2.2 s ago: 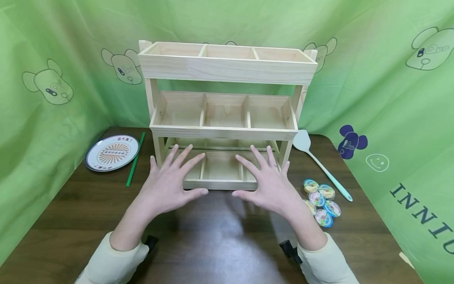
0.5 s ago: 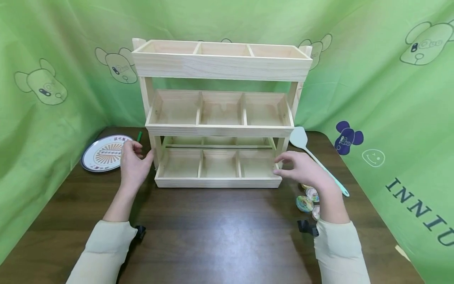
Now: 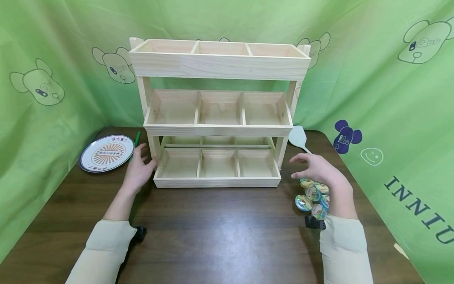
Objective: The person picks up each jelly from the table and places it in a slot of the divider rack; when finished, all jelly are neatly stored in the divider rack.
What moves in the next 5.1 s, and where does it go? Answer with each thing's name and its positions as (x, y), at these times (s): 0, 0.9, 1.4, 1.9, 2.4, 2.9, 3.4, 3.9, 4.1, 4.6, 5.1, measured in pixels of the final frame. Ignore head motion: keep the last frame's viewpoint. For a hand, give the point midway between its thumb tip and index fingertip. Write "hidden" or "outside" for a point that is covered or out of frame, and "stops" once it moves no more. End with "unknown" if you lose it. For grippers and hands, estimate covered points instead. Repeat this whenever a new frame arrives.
yellow jelly cup: (306, 183) (301, 175) (299, 171) (298, 170) (292, 169) (277, 168) (258, 166) (245, 165) (238, 166) (221, 162) (207, 159)
left hand: (151, 150) (158, 157) (159, 157) (162, 156) stops
right hand: (295, 170) (301, 177) (300, 174) (299, 172) (292, 170) (278, 171) (260, 168) (246, 167) (240, 168) (224, 164) (210, 160)

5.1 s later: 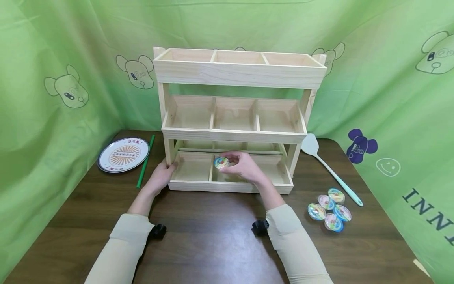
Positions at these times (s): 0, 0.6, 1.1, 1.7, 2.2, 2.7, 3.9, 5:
yellow jelly cup: (222, 163) (207, 163) (198, 164) (192, 163) (190, 162) (185, 161) stops
right hand: (223, 165) (208, 164) (197, 166) (192, 165) (190, 164) (185, 164) (186, 163) (213, 160)

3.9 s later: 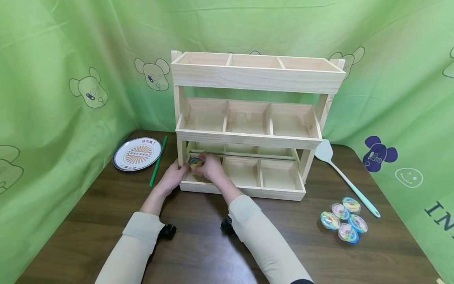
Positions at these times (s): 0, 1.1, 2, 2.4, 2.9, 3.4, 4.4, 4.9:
right hand: (197, 165) (224, 163) (255, 168) (272, 169) (295, 172) (329, 178) (360, 196) (357, 201)

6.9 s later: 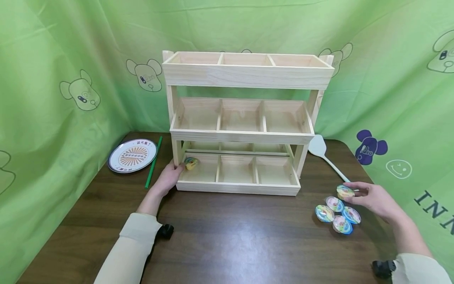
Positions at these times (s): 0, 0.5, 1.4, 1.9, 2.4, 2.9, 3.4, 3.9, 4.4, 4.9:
yellow jelly cup: (345, 192) (343, 184) (315, 176) (299, 173) (282, 170) (265, 169) (254, 166) (241, 166) (230, 167) (219, 168)
right hand: (350, 194) (348, 185) (319, 177) (301, 174) (284, 172) (267, 170) (256, 168) (242, 168) (232, 169) (219, 170)

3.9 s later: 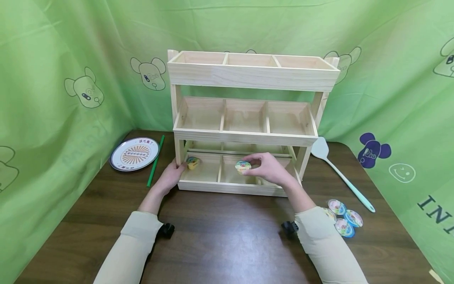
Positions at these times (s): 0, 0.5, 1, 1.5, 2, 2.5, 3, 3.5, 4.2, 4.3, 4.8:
yellow jelly cup: (243, 166) (233, 167) (221, 169) (215, 169) (209, 168) (205, 169) (201, 172) stops
right hand: (245, 168) (234, 170) (222, 171) (216, 170) (209, 170) (206, 172) (202, 175) (203, 176) (215, 168) (219, 167) (242, 169)

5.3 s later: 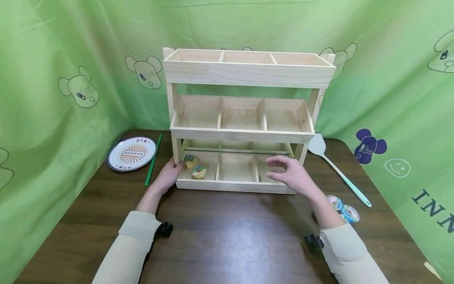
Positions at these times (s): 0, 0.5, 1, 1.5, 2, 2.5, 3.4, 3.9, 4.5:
pink jelly cup with blue lid: (350, 214) (350, 214) (350, 214) (350, 214) (350, 214) (350, 213) (355, 209) (356, 199) (336, 191)
right hand: (269, 169) (300, 176) (330, 189) (349, 198) (352, 207) (353, 214) (361, 211) (360, 200) (340, 192)

